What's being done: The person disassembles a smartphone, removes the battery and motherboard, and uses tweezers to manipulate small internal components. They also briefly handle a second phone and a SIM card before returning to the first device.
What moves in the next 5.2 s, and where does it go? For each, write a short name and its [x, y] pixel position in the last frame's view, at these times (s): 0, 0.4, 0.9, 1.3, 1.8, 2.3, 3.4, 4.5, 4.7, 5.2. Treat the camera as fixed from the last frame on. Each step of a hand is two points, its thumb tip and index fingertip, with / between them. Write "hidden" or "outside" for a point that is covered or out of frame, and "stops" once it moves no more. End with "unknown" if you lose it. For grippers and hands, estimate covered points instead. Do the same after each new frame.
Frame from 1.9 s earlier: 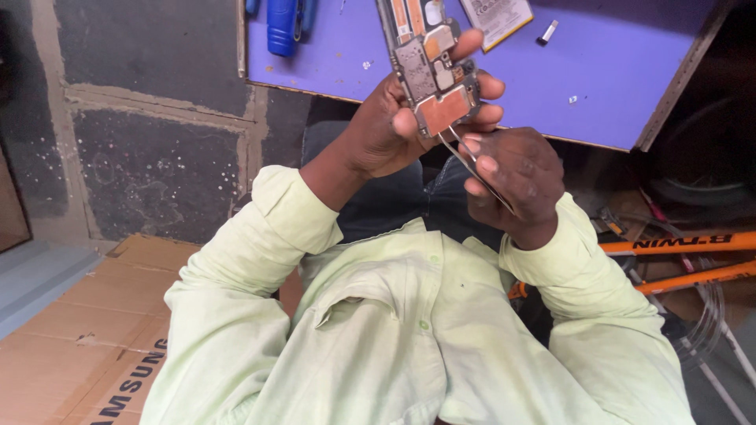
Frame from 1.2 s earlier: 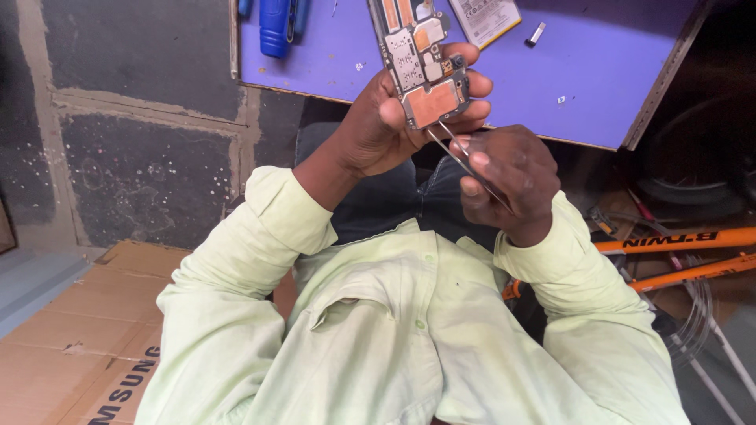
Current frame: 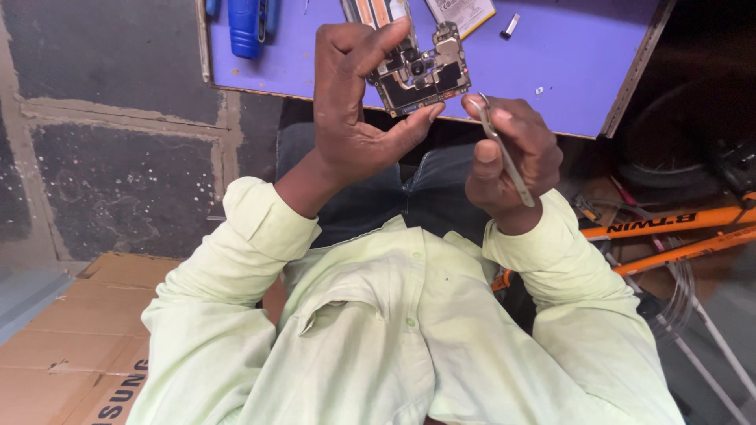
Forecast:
phone motherboard: [422, 73] [420, 76] [418, 78] [417, 77] [416, 78] [419, 80] [438, 85] [410, 96] [409, 90] [413, 63]
curved metal tweezers: [503, 153] [481, 164] [475, 158] [472, 161] [472, 159] [506, 164] [514, 143] [510, 161] [497, 177] [483, 175]
left hand: [436, 106]/[398, 24] [434, 108]/[400, 25] [435, 113]/[394, 26] [433, 111]/[396, 27] [429, 108]/[395, 32] [431, 110]/[401, 32] [431, 135]/[438, 82] [355, 103]/[433, 54] [348, 96]/[431, 52] [354, 73]/[438, 27]
right hand: [478, 149]/[505, 115] [455, 150]/[480, 131] [450, 145]/[474, 130] [446, 133]/[463, 133] [447, 125]/[459, 131] [475, 137]/[498, 113] [470, 119]/[499, 111] [500, 165]/[496, 108] [472, 173]/[505, 130] [455, 145]/[489, 129]

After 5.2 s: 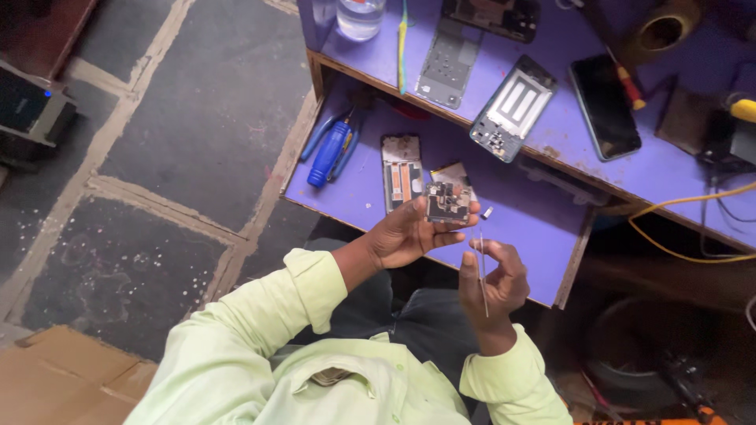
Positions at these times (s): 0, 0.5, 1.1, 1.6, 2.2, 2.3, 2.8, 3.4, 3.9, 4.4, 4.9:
phone motherboard: [449, 202] [452, 205] [457, 211] stops
curved metal tweezers: [483, 274] [495, 268] [504, 273] [495, 271] [501, 269] [499, 269] [494, 274] [501, 273] stops
left hand: [419, 197]/[463, 190] [421, 199]/[468, 188] [426, 204]/[470, 196] [427, 206]/[470, 193] [431, 211]/[473, 193] [431, 212]/[472, 193] [432, 215]/[470, 201] [436, 217]/[472, 189] [438, 223]/[472, 186] stops

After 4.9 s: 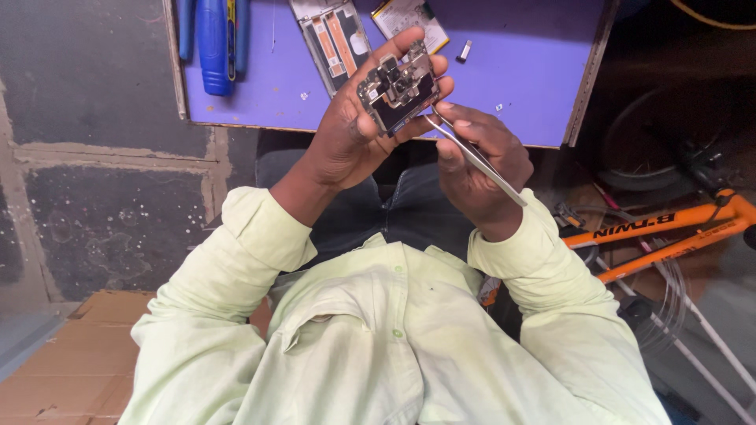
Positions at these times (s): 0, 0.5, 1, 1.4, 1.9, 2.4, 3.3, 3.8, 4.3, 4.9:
left hand: [362, 126]/[413, 32] [364, 127]/[412, 32] [363, 127]/[414, 33] [364, 127]/[414, 33] [363, 124]/[414, 34] [361, 120]/[413, 33] [353, 107]/[408, 28] [357, 111]/[409, 30] stops

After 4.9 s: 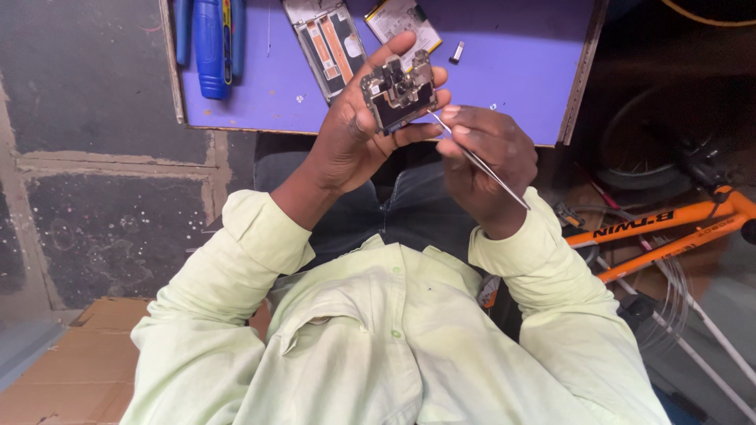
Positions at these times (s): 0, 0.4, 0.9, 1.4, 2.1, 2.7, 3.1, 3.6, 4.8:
curved metal tweezers: [480, 162] [470, 161] [473, 160] [456, 166] [473, 169] [464, 165] [460, 169] [480, 171] [433, 149]
right hand: [436, 142]/[463, 130] [424, 144]/[451, 132] [428, 142]/[455, 131] [424, 132]/[443, 135] [438, 133]/[465, 138] [426, 138]/[456, 137] [423, 135]/[446, 140] [443, 138]/[471, 138] [425, 120]/[436, 111]

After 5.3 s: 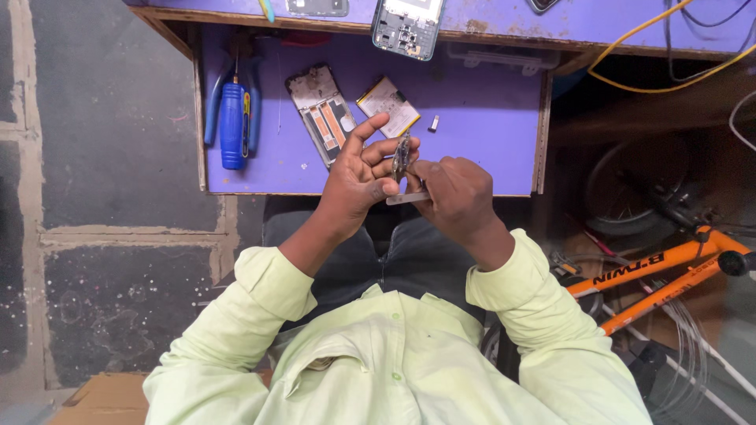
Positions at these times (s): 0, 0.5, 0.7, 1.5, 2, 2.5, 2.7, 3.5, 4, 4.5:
phone motherboard: [402, 157] [402, 158] [402, 161] [392, 155] [388, 151] [383, 148] [379, 146] stops
curved metal tweezers: [411, 197] [412, 197] [415, 198] [431, 204] [457, 192] [475, 127] [483, 112] [501, 133] [484, 154] [477, 138]
left hand: [395, 187]/[384, 118] [386, 184]/[388, 120] [384, 184]/[390, 119] [352, 154]/[396, 121] [345, 150]/[392, 116] [342, 151]/[384, 114] [339, 149]/[380, 117] [336, 148]/[379, 116] stops
right hand: [405, 173]/[417, 168] [410, 170]/[424, 173] [410, 171]/[425, 173] [417, 179]/[431, 178] [449, 167]/[460, 164] [457, 125]/[459, 132] [472, 113]/[475, 124] [509, 129]/[498, 127] [480, 148]/[488, 140] [485, 156]/[485, 130]

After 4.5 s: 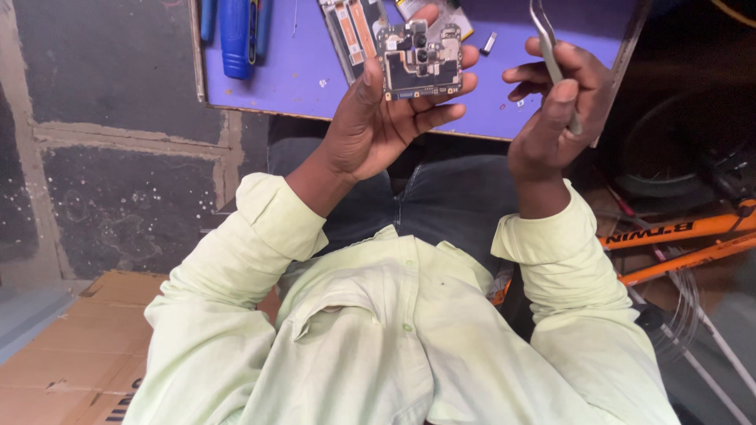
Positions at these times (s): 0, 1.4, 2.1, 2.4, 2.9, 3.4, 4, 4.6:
phone motherboard: [422, 61] [423, 80] [426, 77] [428, 77] [429, 79] [416, 63] [430, 70] [457, 91]
curved metal tweezers: [553, 65] [532, 38] [528, 37] [526, 39] [527, 38] [529, 37] [525, 18] [525, 18]
left hand: [364, 67]/[424, 20] [382, 87]/[433, 21] [380, 86]/[432, 19] [384, 85]/[436, 22] [387, 85]/[438, 21] [439, 96]/[383, 2] [438, 108]/[414, 4] [464, 139]/[422, 6]
right hand: [561, 91]/[564, 55] [529, 48]/[539, 38] [526, 50]/[532, 38] [524, 49]/[531, 38] [523, 51]/[531, 37] [512, 53]/[533, 30] [503, 60]/[522, 37] [499, 67]/[515, 47]

